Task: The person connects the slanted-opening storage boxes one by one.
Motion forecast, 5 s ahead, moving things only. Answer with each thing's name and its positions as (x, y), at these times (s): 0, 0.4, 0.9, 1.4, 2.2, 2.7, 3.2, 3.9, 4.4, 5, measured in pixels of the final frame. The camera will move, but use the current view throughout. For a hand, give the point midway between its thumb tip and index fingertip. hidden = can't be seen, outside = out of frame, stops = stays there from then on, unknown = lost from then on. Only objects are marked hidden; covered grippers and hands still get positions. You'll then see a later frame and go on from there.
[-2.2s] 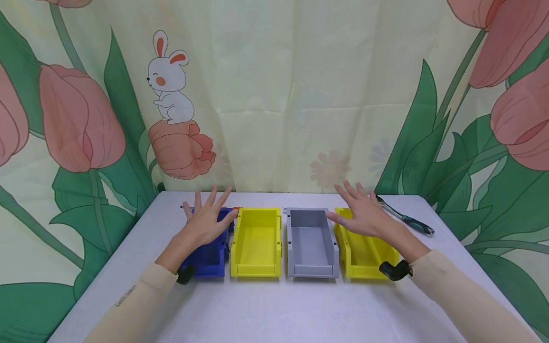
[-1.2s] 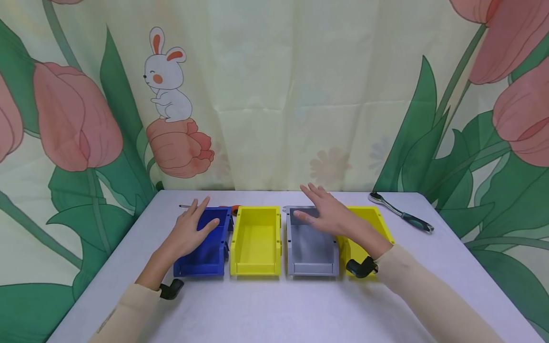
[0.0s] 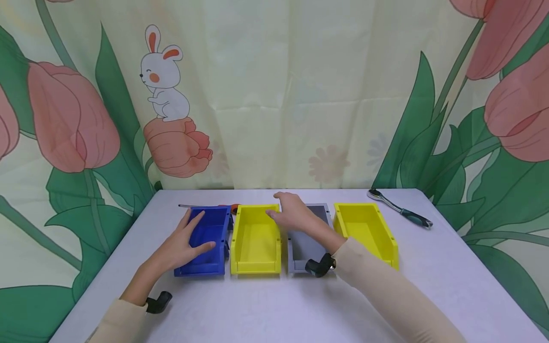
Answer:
yellow storage box: (256, 240) (256, 240) (256, 240) (256, 239) (255, 234) (250, 227) stops
left hand: (211, 228) (211, 242) (204, 245) (203, 244) unknown
right hand: (272, 205) (273, 215) (275, 222) (277, 223) (277, 213) (273, 207) (271, 206) (271, 205) (270, 205) (269, 210)

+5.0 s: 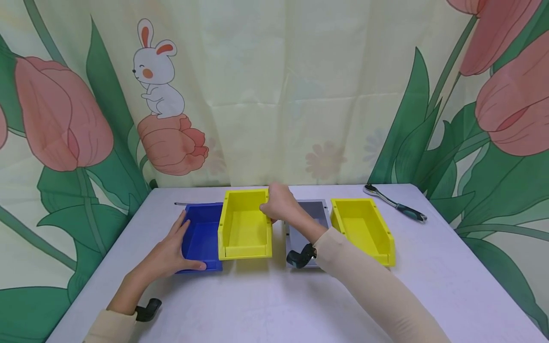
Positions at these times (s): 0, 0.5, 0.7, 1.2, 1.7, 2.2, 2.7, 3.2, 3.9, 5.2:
yellow storage box: (245, 225) (245, 225) (245, 226) (245, 227) (245, 226) (245, 227) (245, 228) (246, 231) (247, 234) (248, 237)
right hand: (266, 206) (265, 206) (264, 200) (232, 196) (220, 214) (221, 214) (221, 217) (222, 220) (222, 223) (230, 217)

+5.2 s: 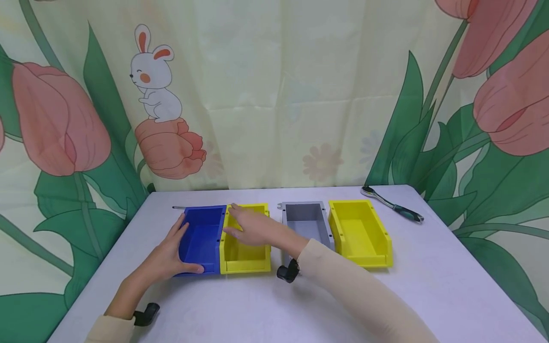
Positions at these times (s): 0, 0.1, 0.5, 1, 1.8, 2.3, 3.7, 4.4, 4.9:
gray storage box: (307, 235) (307, 235) (307, 235) (307, 235) (308, 236) (306, 236) (305, 230) (296, 223) (295, 222)
right hand: (228, 219) (234, 214) (270, 205) (304, 203) (319, 217) (323, 219) (321, 208) (314, 199) (312, 200)

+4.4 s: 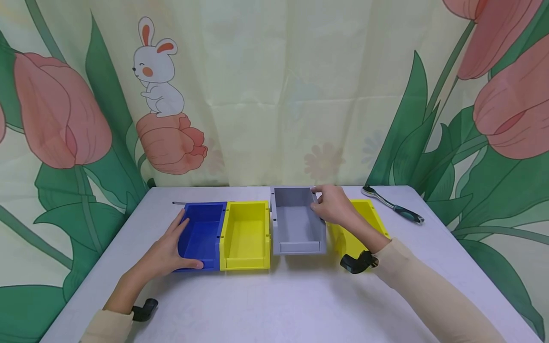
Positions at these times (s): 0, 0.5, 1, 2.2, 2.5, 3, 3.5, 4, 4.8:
right hand: (315, 198) (313, 199) (313, 201) (279, 205) (271, 212) (270, 211) (270, 214) stops

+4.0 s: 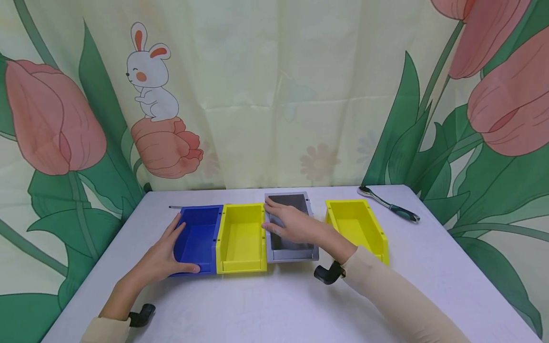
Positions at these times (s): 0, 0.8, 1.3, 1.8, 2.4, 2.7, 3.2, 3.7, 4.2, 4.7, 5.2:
yellow storage box: (358, 233) (358, 233) (358, 233) (358, 233) (358, 233) (358, 233) (358, 233) (358, 233) (357, 233) (357, 233) (352, 224)
right hand: (265, 217) (265, 219) (265, 220) (265, 221) (266, 225) (265, 226) (293, 213) (363, 210) (371, 222) (373, 221) (369, 211)

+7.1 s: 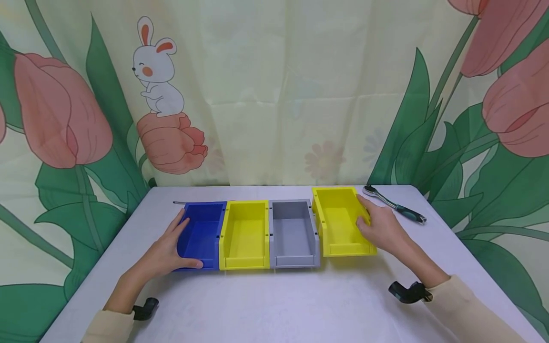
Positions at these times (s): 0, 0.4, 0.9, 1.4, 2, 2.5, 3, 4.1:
yellow storage box: (344, 222) (344, 222) (344, 223) (344, 222) (344, 223) (343, 226) (342, 231) (340, 233)
right hand: (362, 208) (362, 202) (340, 201) (321, 206) (319, 209) (318, 213) (317, 218) (316, 221)

